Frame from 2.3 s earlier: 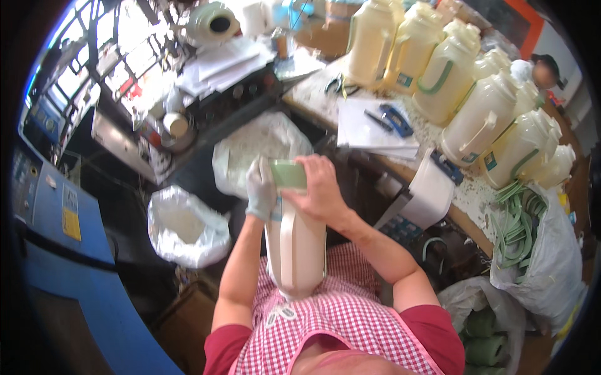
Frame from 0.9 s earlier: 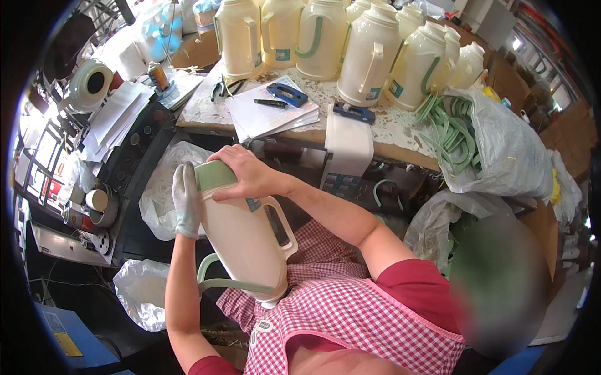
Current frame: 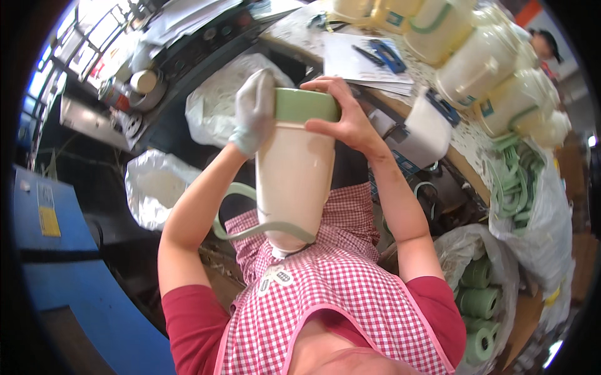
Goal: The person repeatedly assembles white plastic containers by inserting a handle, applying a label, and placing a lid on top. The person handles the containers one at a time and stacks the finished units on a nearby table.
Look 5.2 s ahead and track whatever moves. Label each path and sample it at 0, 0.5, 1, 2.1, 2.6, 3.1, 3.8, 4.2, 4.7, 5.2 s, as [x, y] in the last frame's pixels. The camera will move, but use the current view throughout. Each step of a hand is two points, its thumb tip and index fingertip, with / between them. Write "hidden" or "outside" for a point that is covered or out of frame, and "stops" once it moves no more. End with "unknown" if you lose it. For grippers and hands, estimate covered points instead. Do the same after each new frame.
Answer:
white thermos jug with green base and handle: [295, 169] [295, 168] [293, 173] [370, 171] [457, 72] [478, 59] hidden hidden [471, 59] [471, 59]
white plastic jug shell: hidden hidden hidden hidden hidden [232, 344] [248, 350] [249, 304] [170, 255] [382, 135]
left hand: [270, 84]/[272, 92] [278, 75]/[288, 83] [278, 80]/[280, 86] [332, 80]/[355, 65] [266, 107]/[272, 94] [205, 290]/[200, 294] [277, 330]/[273, 321] [243, 308]/[234, 303] [168, 287]/[162, 289] [192, 188]/[199, 166]
right hand: [305, 121]/[308, 96] [308, 91]/[308, 93] [293, 125]/[299, 95] [303, 210]/[307, 179] [505, 85]/[510, 90] [485, 55]/[507, 62] [358, 122]/[354, 114] [345, 136]/[341, 132] [290, 154]/[281, 171] [311, 100]/[292, 112]

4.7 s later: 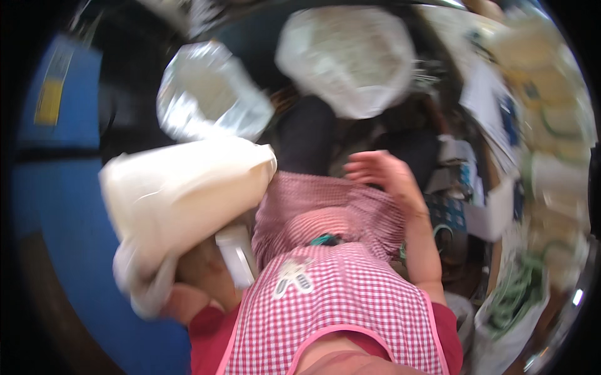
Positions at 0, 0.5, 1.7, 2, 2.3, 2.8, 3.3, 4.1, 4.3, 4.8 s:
white plastic jug shell: [188, 197] hidden [219, 133] [197, 137] [223, 123] [289, 154] [382, 178] [368, 177] [426, 234] [398, 220]
left hand: [175, 245]/[166, 246] [285, 168]/[298, 127] [82, 200]/[101, 75] [159, 158]/[128, 108] [223, 151]/[188, 101] [325, 189]/[324, 131] [330, 195]/[329, 134] [345, 56]/[332, 53] [374, 105]/[378, 114] [355, 99]/[358, 125]
right hand: [380, 149]/[356, 156] [484, 161]/[456, 151] [499, 31]/[483, 26] [382, 65]/[381, 63] [373, 68]/[372, 63] [341, 201]/[319, 178] [324, 190]/[320, 187] [447, 233]/[455, 235] [447, 238]/[452, 239] [391, 246]/[401, 241]

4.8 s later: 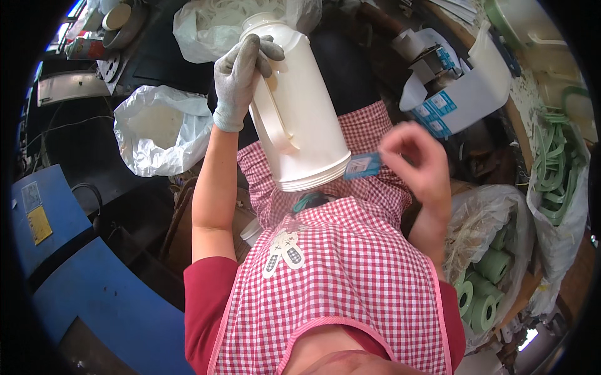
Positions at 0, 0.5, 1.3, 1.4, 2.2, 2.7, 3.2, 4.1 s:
white plastic jug shell: [296, 108] [292, 104] [299, 111] [306, 112] [289, 101] [293, 98] [287, 90] [289, 91]
blue barcode label: [362, 166] [326, 149] [337, 155] [348, 157] hidden hidden hidden hidden
small clear logo sticker: hidden hidden hidden hidden hidden hidden [291, 68] [279, 78]
left hand: [250, 37]/[275, 57] [253, 44]/[267, 73] [298, 36]/[303, 53] [294, 21]/[299, 11] [252, 12]/[250, 24] [258, 10]/[257, 22] [253, 76]/[247, 48] [243, 84]/[234, 52]
right hand: [380, 157]/[387, 146] [331, 140]/[334, 128] [307, 119]/[302, 106] [332, 93]/[313, 109] outside outside [305, 60]/[321, 62] [344, 28]/[358, 20]

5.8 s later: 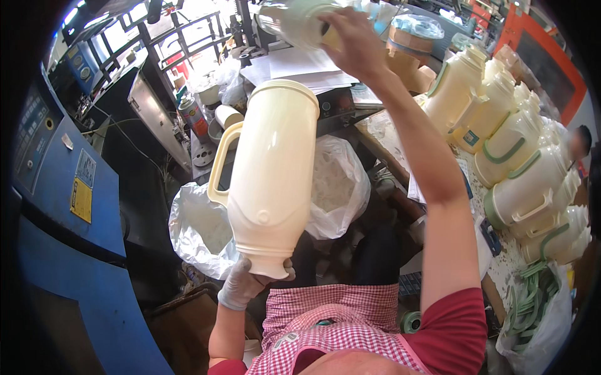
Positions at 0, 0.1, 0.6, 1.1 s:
white plastic jug shell: [272, 173] [257, 173] [311, 23] [310, 37]
white plastic jug shell with blue label: [300, 22] [366, 49] [379, 272] [336, 212]
left hand: [241, 262]/[275, 244] [235, 246]/[268, 233] [347, 13]/[353, 26] [298, 117]/[299, 110]
right hand: [327, 45]/[328, 16] [412, 100]/[422, 68] [409, 201]/[405, 194] [327, 141]/[335, 113]

